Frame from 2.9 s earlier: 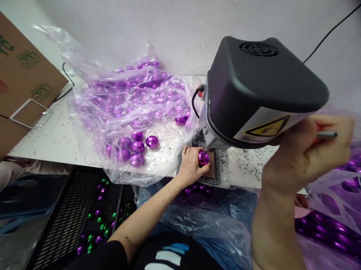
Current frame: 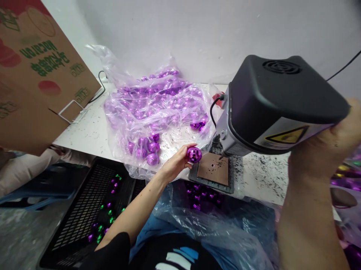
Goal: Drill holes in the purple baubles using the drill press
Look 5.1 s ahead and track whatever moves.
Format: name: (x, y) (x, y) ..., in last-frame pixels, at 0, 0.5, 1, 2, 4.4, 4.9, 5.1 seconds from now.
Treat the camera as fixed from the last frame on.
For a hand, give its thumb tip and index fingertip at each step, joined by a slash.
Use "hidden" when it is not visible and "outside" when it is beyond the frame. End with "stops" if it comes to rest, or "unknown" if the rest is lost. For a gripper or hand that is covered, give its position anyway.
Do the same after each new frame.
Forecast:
shiny purple bauble: (194, 154) (206, 163) (215, 161) (218, 163) hidden hidden hidden
shiny purple bauble: (152, 159) (152, 159) (152, 159) (152, 159) (152, 159) (152, 159) (171, 155)
drill press lever with red grip: hidden (343, 116) (343, 115) (328, 167) hidden hidden hidden
clear plastic bag of purple baubles: (155, 114) (155, 114) (155, 114) (155, 114) (160, 117) (163, 115) (163, 115)
left hand: (191, 149)/(196, 146) (212, 168)/(208, 154) (216, 168)/(219, 156) (222, 168)/(219, 159) (144, 146)/(143, 144) (134, 152)/(123, 143) (174, 157)/(176, 151)
right hand: (327, 97)/(309, 116) (345, 99)/(313, 117) (344, 99)/(315, 118) (314, 150)/(303, 150) unknown

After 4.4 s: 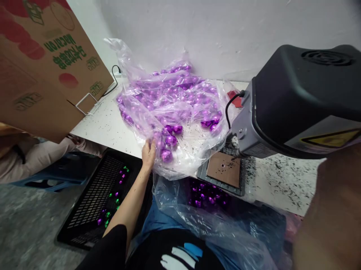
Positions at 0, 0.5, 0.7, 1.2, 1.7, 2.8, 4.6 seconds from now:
shiny purple bauble: (166, 155) (166, 155) (182, 151) (215, 166) (227, 163) (230, 161) (215, 188)
drill press lever with red grip: hidden hidden hidden hidden outside (360, 182) hidden
left hand: (154, 140)/(152, 139) (144, 146)/(135, 136) (184, 153)/(185, 148) (216, 168)/(213, 157) (225, 171)/(227, 156) (233, 168)/(230, 158) (219, 202)/(221, 181)

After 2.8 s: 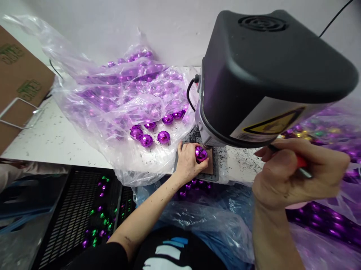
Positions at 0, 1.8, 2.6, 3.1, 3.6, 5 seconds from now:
shiny purple bauble: (200, 154) (191, 182) hidden hidden hidden hidden
shiny purple bauble: (164, 137) (164, 137) (187, 162) (198, 155) (199, 156) (202, 155)
drill press lever with red grip: (298, 160) hidden (332, 90) (330, 89) (329, 88) (304, 159)
left hand: (206, 158)/(201, 149) (196, 195)/(195, 175) (185, 154)/(192, 152) (202, 159)/(199, 146) (205, 162)/(201, 147) (205, 158)/(201, 149)

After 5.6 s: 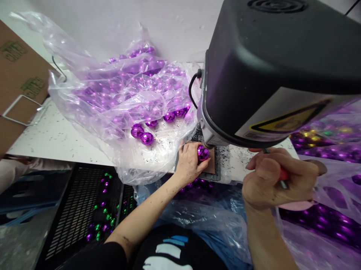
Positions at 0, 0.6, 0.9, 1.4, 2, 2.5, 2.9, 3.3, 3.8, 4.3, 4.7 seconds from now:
shiny purple bauble: (202, 153) (203, 153) (202, 153) (188, 198) hidden hidden hidden hidden hidden hidden hidden
shiny purple bauble: (147, 138) (147, 138) (147, 138) (147, 138) (160, 142) (198, 151) (200, 153) stops
drill press lever with red grip: (281, 174) (256, 169) (345, 138) (349, 123) (353, 106) (353, 105) (356, 105) (353, 110) (307, 166) (281, 174) (275, 175)
left hand: (207, 157)/(203, 146) (207, 158)/(202, 147) (207, 158)/(203, 145) (196, 178)/(191, 155) (166, 144)/(164, 135) (203, 154)/(199, 144) (207, 156)/(201, 147) (211, 157)/(204, 146) (207, 156)/(203, 147) stops
right hand: (258, 160)/(256, 163) (242, 159)/(236, 163) (324, 110)/(292, 121) (328, 88)/(302, 100) (354, 74)/(308, 104) (359, 66)/(308, 101) (360, 69)/(308, 103) outside/(311, 105) (289, 145)/(276, 150) (262, 158)/(252, 152) (256, 162)/(253, 154)

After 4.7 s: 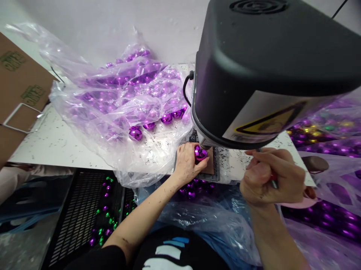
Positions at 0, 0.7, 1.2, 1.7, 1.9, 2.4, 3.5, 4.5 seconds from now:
shiny purple bauble: (200, 153) (200, 154) (184, 198) hidden hidden hidden hidden hidden
shiny purple bauble: (166, 119) (166, 119) (166, 119) (172, 136) (176, 146) (193, 155) (201, 153) (201, 154)
drill press lever with red grip: (271, 175) (334, 139) (346, 112) (342, 108) (344, 111) (343, 106) (311, 156) (272, 175)
left hand: (206, 157)/(200, 147) (206, 157)/(200, 148) (187, 158)/(184, 144) unknown
right hand: (252, 162)/(249, 154) (317, 123)/(282, 122) unknown

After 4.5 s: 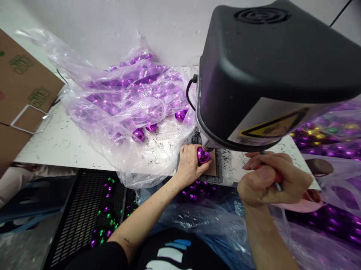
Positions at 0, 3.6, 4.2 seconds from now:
shiny purple bauble: (180, 116) (174, 118) (189, 155)
left hand: (207, 160)/(202, 149) (180, 122)/(180, 114) (194, 154)/(193, 147)
right hand: (260, 163)/(252, 160) (343, 79)/(300, 106) (348, 57)/(295, 93)

